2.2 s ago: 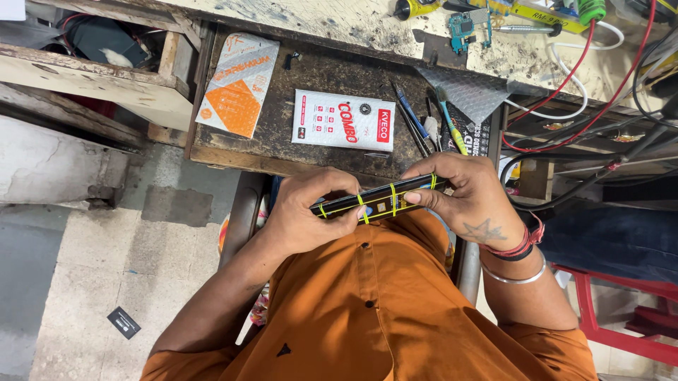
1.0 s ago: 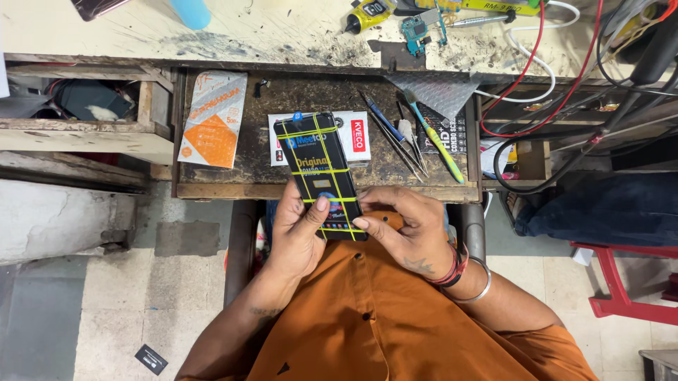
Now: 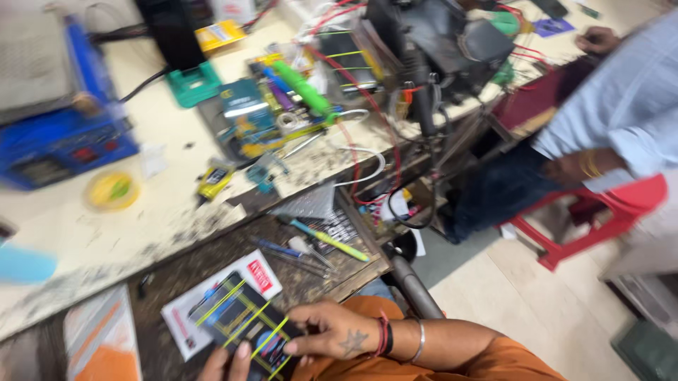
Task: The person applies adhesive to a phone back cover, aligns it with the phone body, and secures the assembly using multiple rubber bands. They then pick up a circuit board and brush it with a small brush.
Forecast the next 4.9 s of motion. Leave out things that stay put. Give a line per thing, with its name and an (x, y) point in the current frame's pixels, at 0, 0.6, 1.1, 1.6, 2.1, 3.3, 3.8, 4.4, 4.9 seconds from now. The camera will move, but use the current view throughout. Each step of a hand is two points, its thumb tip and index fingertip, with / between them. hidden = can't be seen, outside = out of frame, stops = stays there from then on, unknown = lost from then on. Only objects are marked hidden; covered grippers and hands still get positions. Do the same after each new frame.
phone wrapped in yellow rubber bands: (246, 326) (241, 322) (262, 336) (277, 331) (273, 350) (278, 341) (273, 351) (299, 362) (301, 362)
left hand: (245, 339)/(245, 318) (242, 327)/(244, 313) (256, 354)/(259, 338) (217, 353)/(281, 306) (211, 358)/(288, 302) (214, 357)/(284, 298) (214, 353)/(287, 304) (248, 345)/(314, 318) (254, 346)/(314, 319)
right hand: (289, 348)/(283, 342) (285, 357)/(281, 349) (301, 361)/(292, 353) (320, 357)/(311, 350) (321, 377)/(301, 360) (322, 369)/(305, 357) (334, 312)/(328, 304) (329, 290)/(306, 292) (317, 301)/(309, 294)

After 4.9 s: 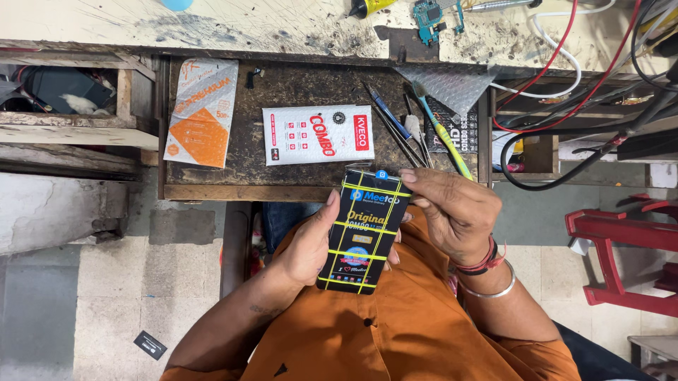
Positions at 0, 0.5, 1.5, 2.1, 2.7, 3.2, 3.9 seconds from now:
phone wrapped in yellow rubber bands: (364, 231) (352, 221) (326, 204) (315, 202) (321, 194) (306, 183) (308, 185)
left hand: (329, 191)/(393, 203) (307, 184)/(381, 188) (313, 186)/(334, 178) (298, 187)/(326, 185) (305, 179)/(329, 175) (286, 169)/(314, 163) (286, 171)/(306, 158)
right hand: (413, 190)/(410, 177) (419, 205)/(414, 181) (404, 260)/(383, 221) (384, 268)/(393, 259) (368, 268)/(368, 234) (388, 261)/(386, 240) (373, 252)/(380, 236)

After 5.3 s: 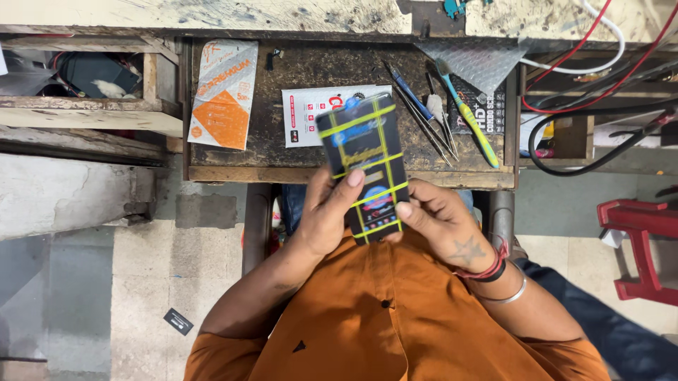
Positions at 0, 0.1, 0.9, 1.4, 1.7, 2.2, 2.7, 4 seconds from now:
phone wrapped in yellow rubber bands: (366, 167) (377, 170) (374, 172) (354, 158) (352, 159) (349, 178) (366, 173) (359, 157)
left hand: (356, 176)/(374, 166) (360, 182)/(383, 160) (377, 193)/(379, 141) (382, 189)/(353, 134) (377, 186)/(347, 139) (355, 210)/(349, 140) (318, 166)/(393, 142) (311, 137)/(369, 124)
right hand: (399, 206)/(381, 199) (413, 203)/(387, 202) (430, 193)/(400, 183) (398, 202)/(397, 189) (404, 206)/(402, 202) (390, 252)/(400, 171) (403, 224)/(389, 205) (394, 196)/(382, 190)

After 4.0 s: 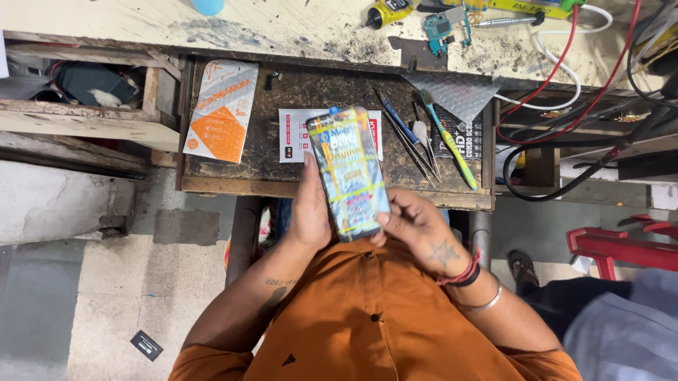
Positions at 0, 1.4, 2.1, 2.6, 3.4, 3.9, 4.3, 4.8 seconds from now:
phone wrapped in yellow rubber bands: (349, 176) (344, 136) stops
left hand: (304, 155)/(359, 146) (255, 218)/(257, 218) (282, 220)/(280, 213) (301, 224)/(302, 225) (329, 234)/(330, 232) (399, 278)/(417, 258) (406, 321)/(417, 286) (399, 320)/(423, 294)
right hand: (381, 214)/(369, 209) (440, 179)/(439, 167) (434, 194)/(432, 186) (426, 197)/(425, 189) (410, 225)/(411, 219) (374, 335)/(376, 324) (383, 365)/(375, 341) (381, 370)/(375, 346)

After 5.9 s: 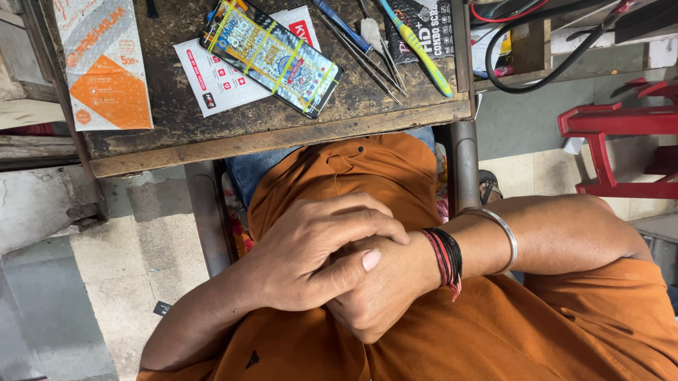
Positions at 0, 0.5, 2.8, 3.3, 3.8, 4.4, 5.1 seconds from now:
right hand: (357, 314)/(342, 288) (359, 310)/(345, 289) (433, 168)/(434, 152) (433, 170)/(435, 154) (436, 161)/(451, 139) (435, 153)/(468, 119) (438, 150)/(472, 116)

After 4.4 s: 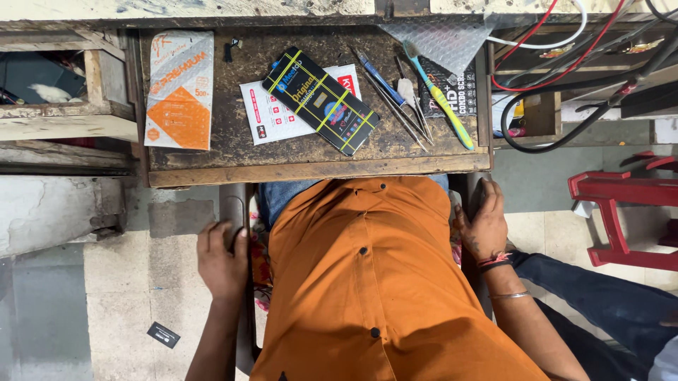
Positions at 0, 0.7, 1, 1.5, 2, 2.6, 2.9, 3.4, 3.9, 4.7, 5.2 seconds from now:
teal circuit board: hidden outside outside outside outside outside outside outside outside outside (331, 84)
left hand: (244, 227)/(226, 219) (251, 216)/(215, 210) (250, 215)/(215, 215) (251, 217)/(215, 206) (251, 216)/(214, 205) (242, 219)/(224, 219) (241, 212)/(238, 216) (271, 101)/(264, 108) (274, 112)/(267, 109) (280, 109)/(272, 95) (334, 87)/(346, 64)
right hand: (453, 201)/(486, 173) (456, 199)/(490, 170) (455, 199)/(489, 170) (457, 200)/(488, 170) (456, 200)/(488, 171) (457, 197)/(488, 170) (472, 178)/(492, 163) (323, 149)/(351, 80) (339, 127)/(355, 73) (403, 29)/outside (361, 103)/(372, 54)

